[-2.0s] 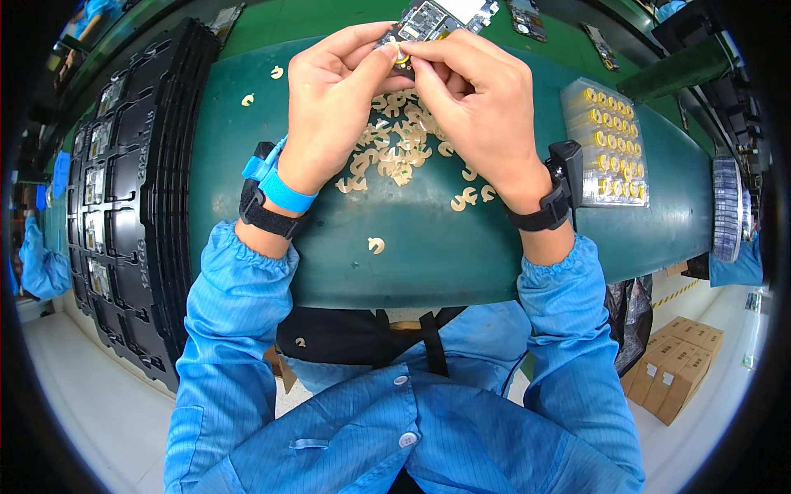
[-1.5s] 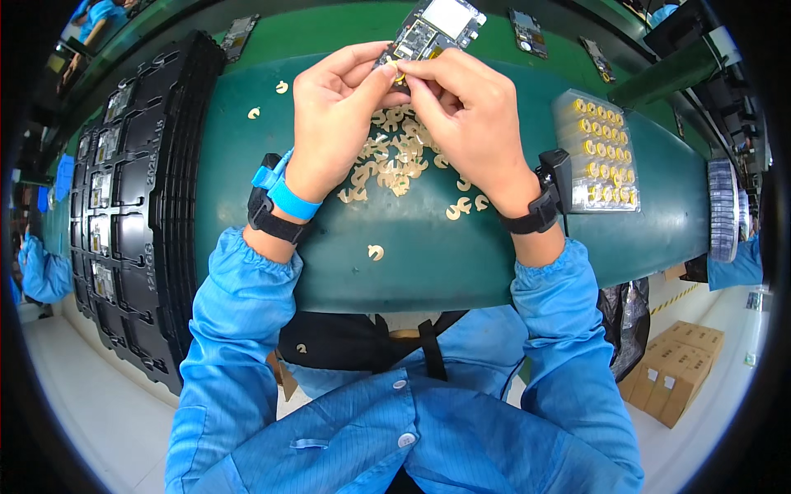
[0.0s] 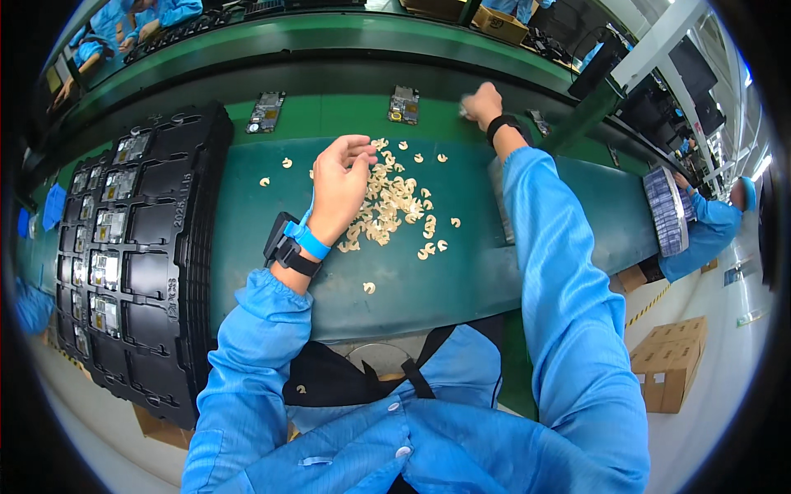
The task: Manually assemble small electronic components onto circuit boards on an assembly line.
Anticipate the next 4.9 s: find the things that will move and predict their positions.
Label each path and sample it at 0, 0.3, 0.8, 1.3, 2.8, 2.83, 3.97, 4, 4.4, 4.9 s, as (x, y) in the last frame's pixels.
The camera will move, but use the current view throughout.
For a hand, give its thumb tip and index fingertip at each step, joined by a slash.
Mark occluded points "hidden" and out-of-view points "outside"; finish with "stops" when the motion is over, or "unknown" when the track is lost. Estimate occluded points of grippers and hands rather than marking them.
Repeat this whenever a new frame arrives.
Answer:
black circuit board: (468, 109) (394, 128) (392, 136) (390, 133) (399, 140) stops
yellow ring component: hidden hidden hidden (536, 208) (381, 154) (382, 154) (386, 147) (386, 148) (384, 151) (402, 139)
left hand: (364, 154)/(365, 138) (374, 151)/(379, 147) (362, 140)/(371, 138) (357, 144)/(360, 125) (381, 156)/(383, 153) (381, 155)/(384, 152) (375, 151)/(383, 154) (374, 150)/(383, 154) (373, 149)/(383, 153) (374, 149)/(379, 135)
right hand: (461, 100)/(476, 89) (386, 144)/(412, 109) (537, 191)/(538, 182) (542, 212)/(540, 203) (393, 160)/(393, 158) (394, 160)/(394, 158) (398, 156)/(400, 149) (399, 156)/(400, 147) (399, 160)/(399, 152) (407, 143)/(401, 143)

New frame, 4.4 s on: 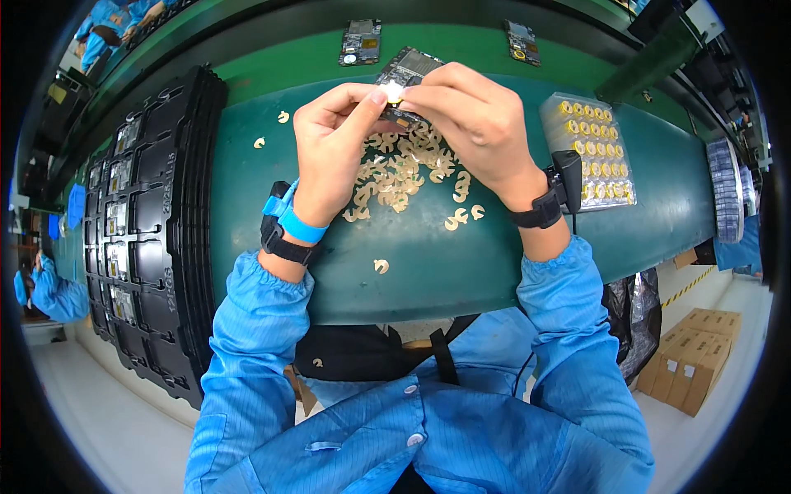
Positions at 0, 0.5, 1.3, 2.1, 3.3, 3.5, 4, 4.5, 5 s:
black circuit board: (409, 84) (398, 86) (411, 86) (412, 83) (385, 91) (387, 90) (391, 82) (421, 32) (578, 59)
black circuit board: (361, 42) (361, 42) (361, 42) hidden hidden hidden hidden hidden (522, 46)
yellow ring component: (394, 93) (410, 78) (384, 114) (384, 112) (364, 115) (366, 116) (361, 112) (411, 77) (578, 73)
left hand: (378, 91)/(396, 94) (381, 91)/(391, 71) (379, 92)/(396, 74) (388, 95)/(396, 70) (370, 87)/(379, 63) (373, 89)/(378, 64) (374, 88)/(377, 63) (384, 87)/(383, 66) (388, 96)/(396, 83)
right hand: (416, 103)/(415, 92) (426, 79)/(419, 80) (407, 103)/(414, 103) (409, 96)/(414, 95) (406, 111)/(397, 93) (403, 113)/(396, 92) (403, 110)/(393, 92) (451, 51)/(468, 19) (521, 36)/(525, 28)

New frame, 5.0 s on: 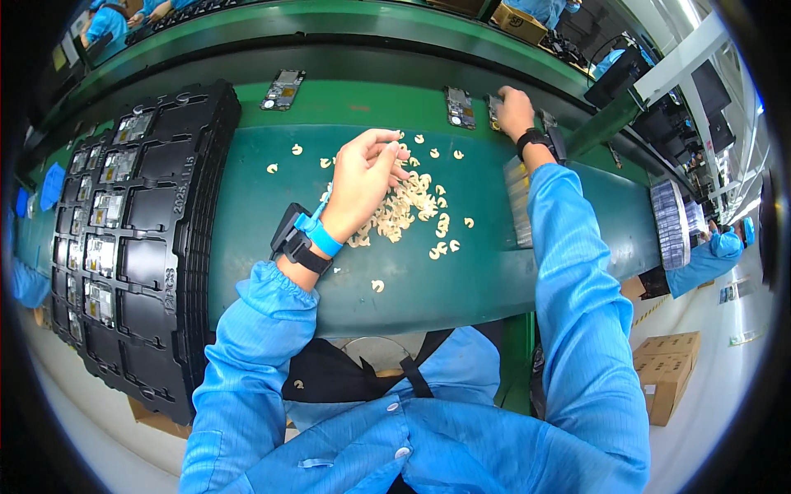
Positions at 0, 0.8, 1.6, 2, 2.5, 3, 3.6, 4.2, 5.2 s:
black circuit board: (496, 112) (412, 111) (402, 113) (408, 117) (412, 119) (408, 125) (402, 122) (418, 145) (429, 128)
yellow ring component: hidden hidden hidden (574, 227) (415, 139) (407, 144) (395, 135) (414, 148) (410, 152)
left hand: (397, 145)/(402, 136) (395, 143)/(402, 133) (383, 136)/(388, 123) (390, 138)/(400, 131) (409, 150)/(414, 143) (403, 147)/(406, 143) (391, 135)/(397, 132) (403, 145)/(413, 149) (402, 146)/(410, 132)
right hand: (495, 103)/(499, 96) (448, 132)/(465, 105) (581, 220)/(581, 208) (577, 239)/(579, 226) (430, 147)/(425, 141) (419, 152)/(416, 148) (425, 160)/(425, 159) (428, 157)/(427, 145) (423, 151)/(422, 150)

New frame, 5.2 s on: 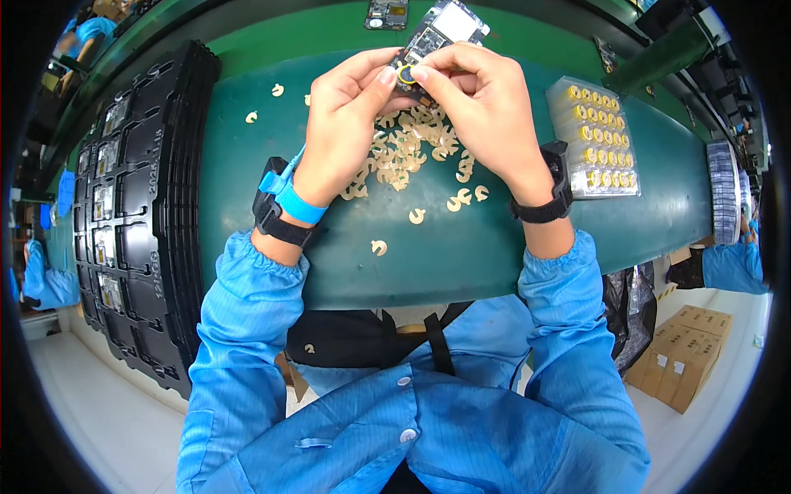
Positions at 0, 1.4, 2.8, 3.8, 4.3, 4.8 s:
black circuit board: (435, 44) (433, 62) (419, 49) (562, 34) stops
black circuit board: (387, 12) hidden hidden (468, 9) (401, 28) (397, 41)
yellow ring component: (407, 75) (408, 83) (394, 69) (508, 48) (560, 46) (560, 46)
left hand: (392, 68)/(407, 50) (403, 75)/(409, 53) (394, 65)/(398, 40) (401, 65)/(417, 77) (382, 62)/(397, 55) (368, 58)/(371, 33)
right hand: (422, 72)/(423, 72) (423, 80)/(428, 76) (439, 58)/(454, 40) (464, 13)/outside (460, 75)/(474, 43) (626, 183)/(625, 168)

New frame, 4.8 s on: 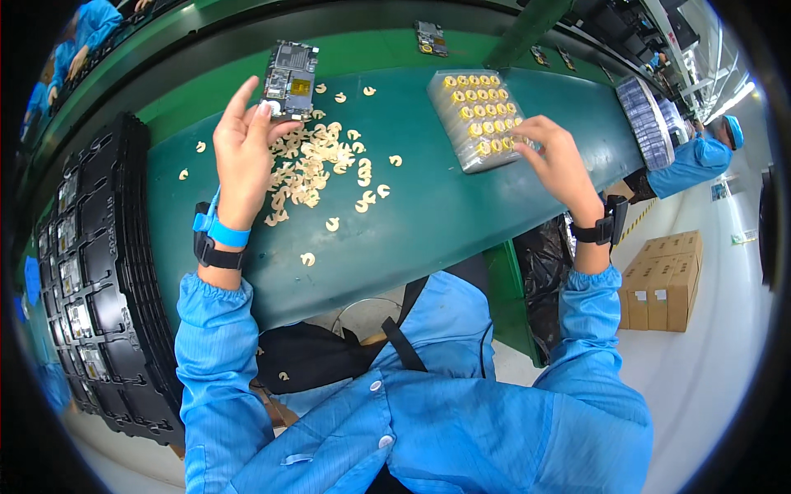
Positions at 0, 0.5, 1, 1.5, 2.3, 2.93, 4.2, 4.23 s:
black circuit board: (290, 80) (306, 85) (269, 67) (274, 77) (271, 88) (289, 94) (308, 85) (309, 84)
yellow ring component: (514, 140) (454, 117) (279, 92) (288, 99) (271, 95) (296, 89) (290, 109) (290, 109)
left hand: (267, 101)/(267, 79) (303, 117)/(311, 106) (284, 104)/(284, 99) (285, 106)/(285, 99) (270, 97)/(281, 92) (282, 100)/(295, 98) (276, 104)/(289, 87) (276, 104)/(290, 87)
right hand: (522, 143)/(518, 130) (464, 119)/(455, 107) (296, 89)/(290, 88) (307, 100)/(307, 93) (313, 117)/(335, 121) (312, 100)/(308, 88) (299, 102)/(303, 105) (300, 102)/(304, 106)

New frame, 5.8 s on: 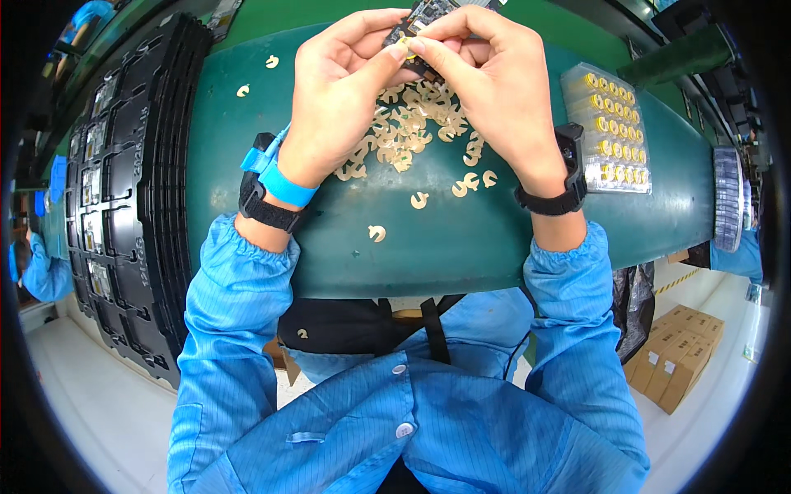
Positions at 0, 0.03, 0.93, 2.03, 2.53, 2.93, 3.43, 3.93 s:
black circuit board: (435, 25) (432, 25) outside (668, 36) stops
yellow ring component: (407, 47) (404, 48) (400, 24) (676, 46) stops
left hand: (403, 46)/(406, 13) (403, 46)/(407, 13) (375, 39)/(377, 15) (384, 37)/(394, 33) (383, 41)/(394, 41) (391, 45)/(401, 46) (396, 45)/(406, 47) (399, 52)/(409, 53)
right hand: (423, 44)/(429, 39) (423, 44)/(429, 40) (428, 40)/(434, 34) (601, 195)/(606, 190) (646, 174)/(648, 154) (613, 185)/(612, 167) (619, 190)/(618, 173) (619, 190)/(618, 174)

